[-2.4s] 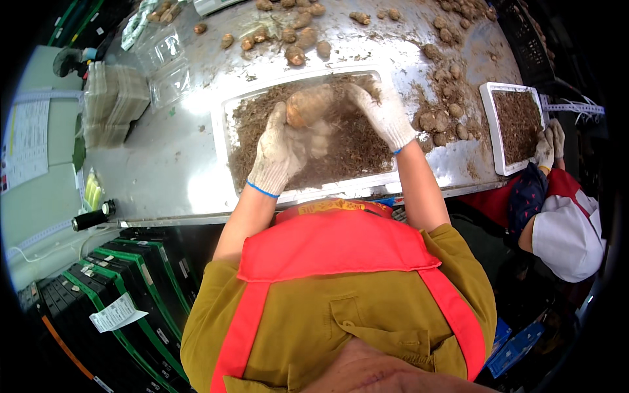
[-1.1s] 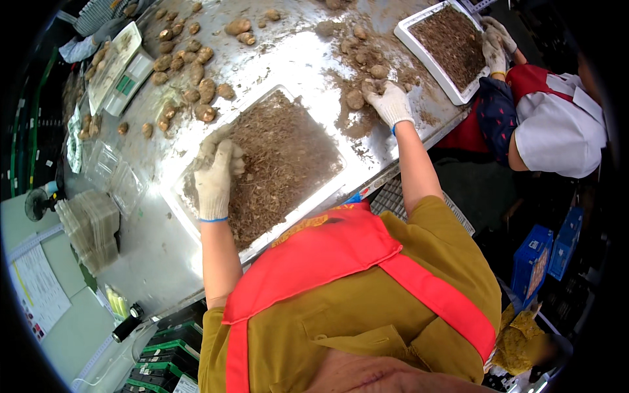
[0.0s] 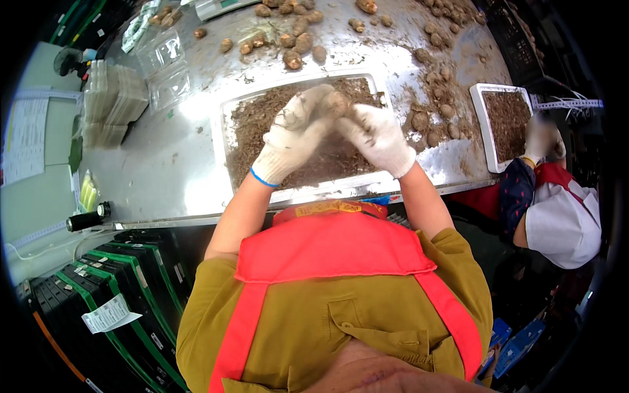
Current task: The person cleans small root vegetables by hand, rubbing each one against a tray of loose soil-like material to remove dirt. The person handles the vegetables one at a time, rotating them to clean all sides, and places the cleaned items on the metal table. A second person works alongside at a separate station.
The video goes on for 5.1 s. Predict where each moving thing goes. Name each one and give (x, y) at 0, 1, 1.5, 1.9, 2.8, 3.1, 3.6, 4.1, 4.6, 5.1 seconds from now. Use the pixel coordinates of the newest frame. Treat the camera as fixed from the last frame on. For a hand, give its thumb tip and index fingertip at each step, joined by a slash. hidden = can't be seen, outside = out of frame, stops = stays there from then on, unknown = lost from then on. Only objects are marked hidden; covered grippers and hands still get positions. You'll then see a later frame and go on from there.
ridged brown taro root: (332, 102) (320, 102) (315, 94) (311, 92) (324, 93) (329, 97) (324, 57) (345, 47) stops
soil-covered taro root: hidden hidden hidden hidden hidden hidden hidden (421, 123) (417, 116) (342, 110)
left hand: (332, 121)/(327, 89) (300, 98)/(317, 99) (294, 93)/(315, 89) (293, 96)/(315, 95) (320, 113)/(315, 81) (316, 106)/(320, 84) (297, 96)/(304, 88) (307, 111)/(317, 101) (329, 120)/(334, 117) (333, 119)/(334, 100)
right hand: (338, 125)/(335, 118) (340, 99)/(336, 91) (346, 95)/(343, 86) (340, 120)/(345, 118) (343, 121)/(339, 127) (333, 112)/(336, 86) (331, 47)/(325, 48) (416, 127)/(419, 123) (414, 122)/(414, 114) (362, 116)/(356, 102)

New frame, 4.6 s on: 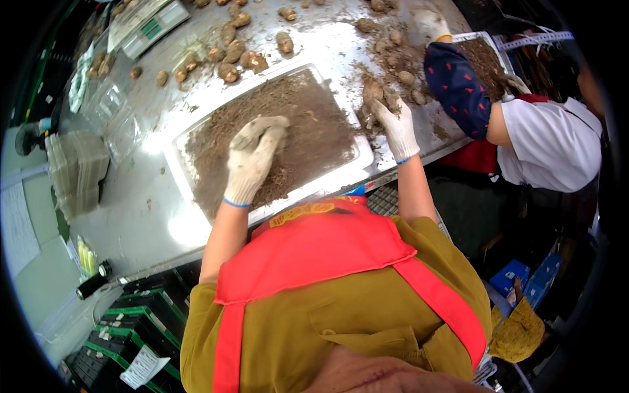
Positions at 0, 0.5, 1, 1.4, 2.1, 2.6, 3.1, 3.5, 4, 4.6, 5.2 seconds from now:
soil-covered taro root: (374, 95) (286, 117) (338, 95) outside hidden hidden hidden hidden hidden hidden hidden
round brown taro root: hidden hidden (368, 32) (368, 32) (352, 42) (301, 95) (279, 122) (279, 119) (271, 113) (281, 121) (261, 116)
left hand: (277, 129)/(283, 124) (278, 132)/(277, 107) (278, 138)/(274, 118) (271, 136)/(274, 127) (280, 132)/(286, 131) (291, 114)/(292, 94) (285, 141)/(276, 111) (279, 127)/(273, 105) (266, 118)/(265, 107) (270, 126)/(278, 108) (240, 116)/(258, 110)
right hand: (371, 102)/(370, 93) (309, 118)/(300, 103) (355, 84)/(337, 88) outside (364, 44)/(370, 36) (312, 110)/(304, 76) (291, 131)/(303, 127) (299, 126)/(303, 121) (292, 131)/(288, 124) (286, 97)/(285, 108) (293, 130)/(295, 124)

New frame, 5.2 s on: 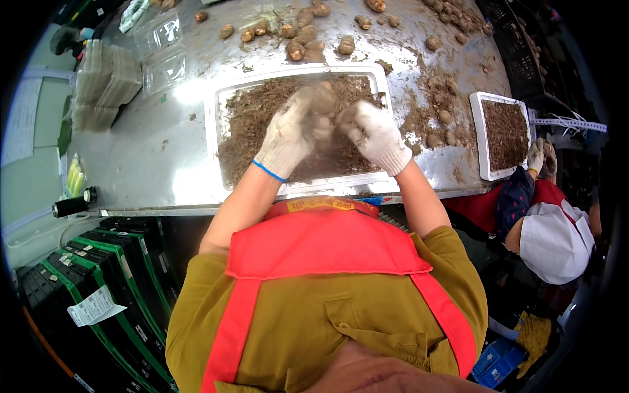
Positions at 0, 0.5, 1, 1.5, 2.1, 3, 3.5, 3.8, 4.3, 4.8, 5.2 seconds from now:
round brown taro root: (322, 97) (329, 105) (329, 105) (341, 97) (338, 101) (340, 111) (339, 113) (332, 106) (277, 30) (274, 25) (274, 25)
plump pink-tipped taro root: (432, 43) (432, 43) (432, 43) (432, 43) (432, 43) (432, 43) (432, 43) (432, 43) (432, 43) (435, 43) (417, 53)
left hand: (304, 89)/(320, 92) (311, 87)/(333, 93) (307, 91)/(335, 105) (309, 96)/(318, 99) (330, 105)/(329, 90) (331, 105)/(338, 106) (334, 107)/(339, 107) (339, 109)/(338, 96) (306, 34)/(300, 28) (318, 75)/(323, 81) (328, 81)/(330, 78)
right hand: (344, 121)/(347, 117) (346, 98)/(343, 88) (357, 99)/(357, 83) (355, 102)/(348, 84) (355, 99)/(343, 93) (356, 105)/(351, 94) (367, 100)/(362, 112) (350, 106)/(357, 113) (375, 117)/(365, 100) (430, 48)/(440, 57) (423, 57)/(417, 59)

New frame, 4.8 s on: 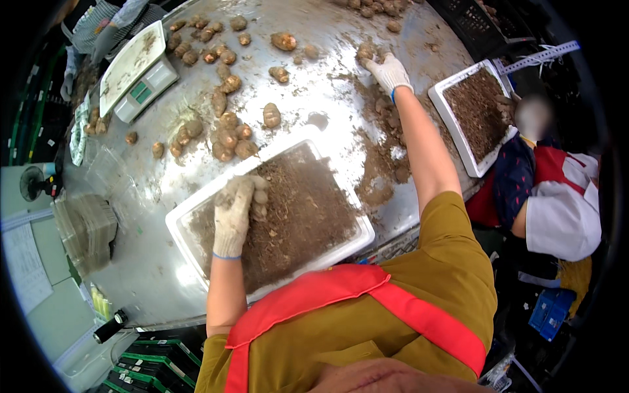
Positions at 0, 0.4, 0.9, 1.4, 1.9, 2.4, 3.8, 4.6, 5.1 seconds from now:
plump pink-tipped taro root: (367, 53) (351, 79) (286, 207) (297, 231) (289, 235) (280, 211) (273, 217) (275, 211) (282, 212)
left hand: (250, 183)/(260, 182) (263, 182)/(266, 172) (286, 214)/(288, 186) (289, 246)/(289, 207) (282, 234)/(285, 208) (282, 231)/(269, 194) (277, 235)/(263, 199) (259, 225)/(269, 188) (263, 212)/(277, 196)
right hand: (363, 63)/(379, 63) (360, 79)/(355, 83) (305, 200)/(300, 187) (306, 193)/(295, 190) (291, 208)/(292, 199) (293, 210)/(297, 197) (293, 212)/(293, 203) (303, 180)/(304, 176) (304, 204)/(296, 174)

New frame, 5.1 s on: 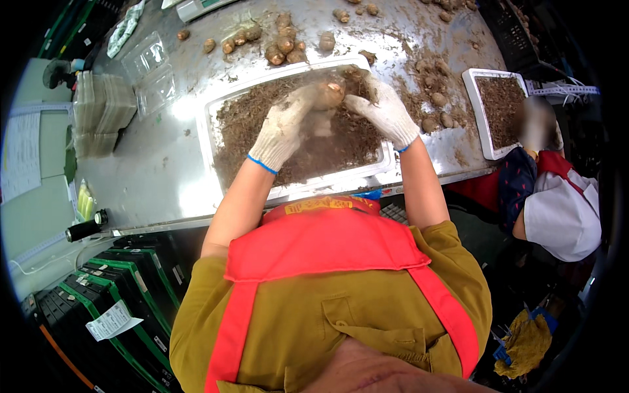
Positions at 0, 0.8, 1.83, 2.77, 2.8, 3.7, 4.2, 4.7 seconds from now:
plump pink-tipped taro root: (327, 94) (367, 104) (362, 96) (361, 93) (361, 92) (363, 95) (359, 98) (373, 89)
left hand: (309, 90)/(322, 88) (333, 87)/(333, 89) (356, 99)/(357, 88) (334, 93)/(344, 89) (333, 93)/(343, 89) (338, 97)/(344, 88) (341, 98)/(347, 89) (327, 84)/(335, 88)
right hand: (345, 100)/(344, 77) (378, 121)/(370, 89) (367, 107)/(365, 78) (370, 99)/(364, 79) (371, 98)/(365, 78) (373, 101)/(365, 82) (369, 104)/(362, 84) (394, 85)/(364, 88)

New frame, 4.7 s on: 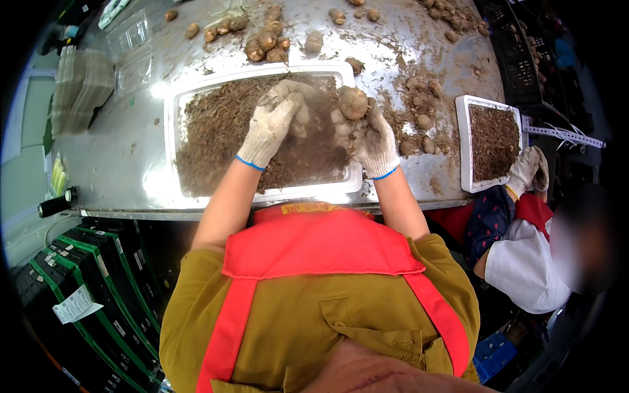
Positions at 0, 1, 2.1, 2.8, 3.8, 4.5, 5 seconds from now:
plump pink-tipped taro root: (353, 103) outside hidden hidden hidden hidden hidden
small hairy taro root: hidden (435, 86) (345, 102) (343, 102) (334, 105) (333, 104) (338, 110)
left hand: (301, 92)/(310, 97) (304, 99)/(311, 103) (344, 108)/(346, 88) (348, 111)/(342, 96) (342, 122)/(337, 92) (338, 118)/(341, 95) (337, 116)/(328, 81)
right hand: (377, 102)/(343, 100) (436, 87)/(444, 85) (354, 113)/(353, 112) (355, 96)/(354, 94) (354, 106)/(349, 98) (353, 101)/(350, 93) (353, 99)/(345, 95)

